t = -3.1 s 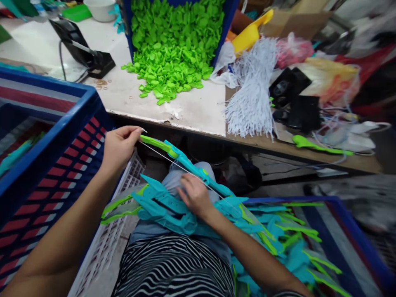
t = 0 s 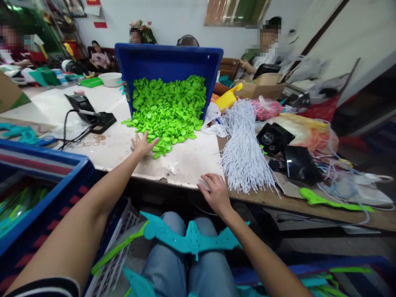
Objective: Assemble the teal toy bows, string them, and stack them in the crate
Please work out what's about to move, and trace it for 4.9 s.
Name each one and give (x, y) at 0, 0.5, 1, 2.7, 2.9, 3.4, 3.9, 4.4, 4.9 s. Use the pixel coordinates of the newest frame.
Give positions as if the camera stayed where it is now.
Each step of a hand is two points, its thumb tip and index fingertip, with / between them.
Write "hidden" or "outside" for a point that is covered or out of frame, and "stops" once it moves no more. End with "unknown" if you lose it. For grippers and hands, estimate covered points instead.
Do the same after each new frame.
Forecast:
teal toy bow with green tips: (193, 239) (193, 239) (193, 239) (190, 245) (191, 246) (194, 245) (201, 244) (198, 250) (195, 248)
small green plastic cap: hidden hidden (196, 172) (193, 244) (194, 248) (195, 249) hidden hidden hidden
small green plastic cap: hidden hidden hidden (195, 175) (195, 175) (195, 175) (203, 172) (205, 177) (199, 252)
handful of green plastic caps: (156, 147) (192, 158) (194, 154) (184, 155) stops
left hand: (161, 140)/(150, 133) (193, 159)/(192, 147) (191, 172)/(192, 163) (196, 231)/(192, 237) (200, 241)/(195, 241) (197, 240)/(197, 226) (201, 252)/(192, 246) (209, 242)/(190, 239) (204, 234)/(190, 240)
right hand: (199, 183)/(198, 176) (201, 166)/(198, 162) (207, 172)/(200, 165) (195, 253)/(189, 244) (193, 249)/(191, 239) (198, 208)/(194, 205) (204, 170)/(202, 174) (204, 181)/(202, 179) (198, 261)/(193, 251)

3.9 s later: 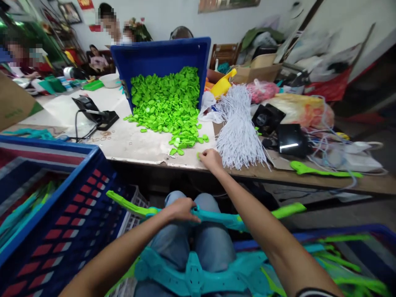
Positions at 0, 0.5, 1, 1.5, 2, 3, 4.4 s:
teal toy bow with green tips: (194, 275) (194, 275) (194, 275) (194, 275) (194, 275) (198, 270) (198, 267)
small green plastic cap: hidden hidden hidden hidden (197, 208) (196, 216) (196, 216)
small green plastic cap: (200, 156) (202, 159) (198, 220) (197, 222) hidden hidden hidden
left hand: (200, 220)/(193, 216) (206, 210)/(190, 210) (203, 206)/(191, 212) (200, 219)/(193, 215) (194, 220)/(205, 214) (199, 256)/(192, 261) (200, 269)/(196, 264)
right hand: (200, 154)/(200, 157) (200, 163)/(199, 161) (198, 226)/(194, 220) (193, 226)/(197, 204) (191, 163)/(189, 160) (195, 187)/(194, 183) (195, 279)/(190, 243)

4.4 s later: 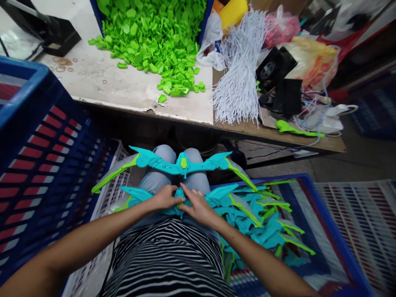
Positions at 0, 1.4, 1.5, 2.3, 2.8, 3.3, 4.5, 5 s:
teal toy bow with green tips: (180, 200) (182, 192) (183, 195) (181, 191) (172, 192) (171, 192) (166, 192) (172, 193)
small green plastic cap: (162, 99) (186, 167) (184, 194) (181, 195) hidden hidden hidden hidden
white bowstring: hidden hidden hidden hidden hidden hidden (257, 160) (213, 223)
left hand: (184, 200)/(180, 197) (188, 186)/(180, 189) (187, 187)/(178, 190) (185, 195)/(180, 191) (166, 198)/(180, 195) (170, 202)/(180, 195) (249, 218)/(251, 222) unknown
right hand: (179, 206)/(177, 184) (186, 175)/(184, 169) (184, 200)/(182, 194) (176, 200)/(181, 179) (255, 125)/(251, 122) (250, 122)/(250, 119) (255, 218)/(252, 217) (258, 220)/(279, 212)

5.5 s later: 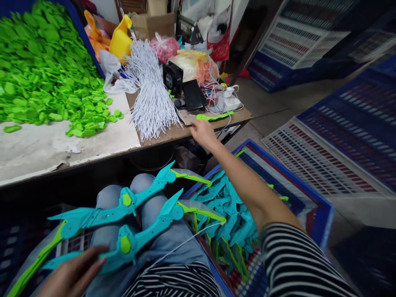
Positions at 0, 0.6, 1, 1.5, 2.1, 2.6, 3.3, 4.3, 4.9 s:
teal toy bow with green tips: (127, 201) (127, 201) (124, 202) (125, 202) (128, 199) (120, 201) (123, 205) (91, 232) (96, 234)
teal toy bow with green tips: (126, 244) (123, 256) stops
small green plastic cap: (126, 243) hidden hidden hidden (124, 253) stops
white bowstring: (181, 118) (192, 135) (197, 145) (192, 145) (152, 212) (134, 226) (103, 224) (97, 227) (20, 197)
left hand: (119, 243)/(122, 232) (177, 212)/(178, 210) (202, 192)/(202, 192) (203, 190)/(203, 194) (20, 260)/(31, 260) (2, 287)/(24, 281) outside outside outside
right hand: (193, 129)/(191, 128) (201, 165)/(201, 166) (211, 185)/(211, 186) (207, 189)/(206, 182) (201, 185)/(201, 173) (100, 219)/(88, 212) (102, 219)/(98, 209) (1, 226)/outside outside

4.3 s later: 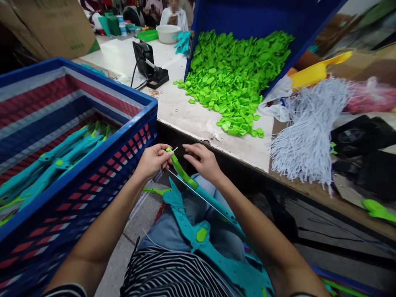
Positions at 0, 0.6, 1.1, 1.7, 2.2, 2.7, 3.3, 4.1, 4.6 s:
teal toy bow with green tips: (220, 208) (220, 212) (227, 216) (231, 221) (230, 221) (227, 222) (222, 210) stops
teal toy bow with green tips: (201, 235) (201, 235) (201, 235) (201, 235) (201, 235) (201, 235) (197, 236) (212, 254) (212, 254)
white bowstring: (148, 238) (148, 238) (148, 238) (148, 238) (148, 238) (148, 238) (151, 242) (156, 250) (155, 249)
white bowstring: (207, 202) (184, 144) (271, 235) (272, 235) (261, 242) (251, 241) (248, 201) stops
left hand: (178, 152)/(173, 150) (172, 157)/(176, 157) (171, 144)/(170, 146) (173, 147)/(172, 150) (178, 155)/(176, 156) (173, 160)/(175, 163) (155, 230)/(153, 231) (144, 184)/(142, 188) (141, 181)/(142, 183)
right hand: (186, 157)/(182, 150) (202, 120)/(201, 126) (176, 151)/(175, 154) (174, 147)/(169, 146) (179, 151)/(176, 157) (179, 156)/(174, 160) (154, 195)/(151, 183) (164, 201)/(159, 184) (163, 200)/(159, 184)

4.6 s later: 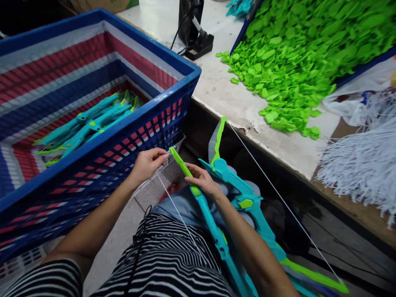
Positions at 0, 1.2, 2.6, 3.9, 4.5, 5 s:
teal toy bow with green tips: (220, 238) (219, 237) (185, 186) (215, 234) (218, 244) (226, 251)
white bowstring: (181, 218) (182, 218) (179, 169) (210, 229) (200, 227) (198, 219)
left hand: (169, 156)/(169, 157) (170, 155)/(171, 157) (185, 137)/(189, 140) (181, 144)/(179, 146) (183, 155)/(183, 157) (181, 159)/(184, 158)
right hand: (184, 179)/(181, 163) (185, 179)/(182, 163) (182, 144)/(183, 143) (181, 144)/(176, 145) (185, 155)/(181, 158) (194, 159)/(190, 162)

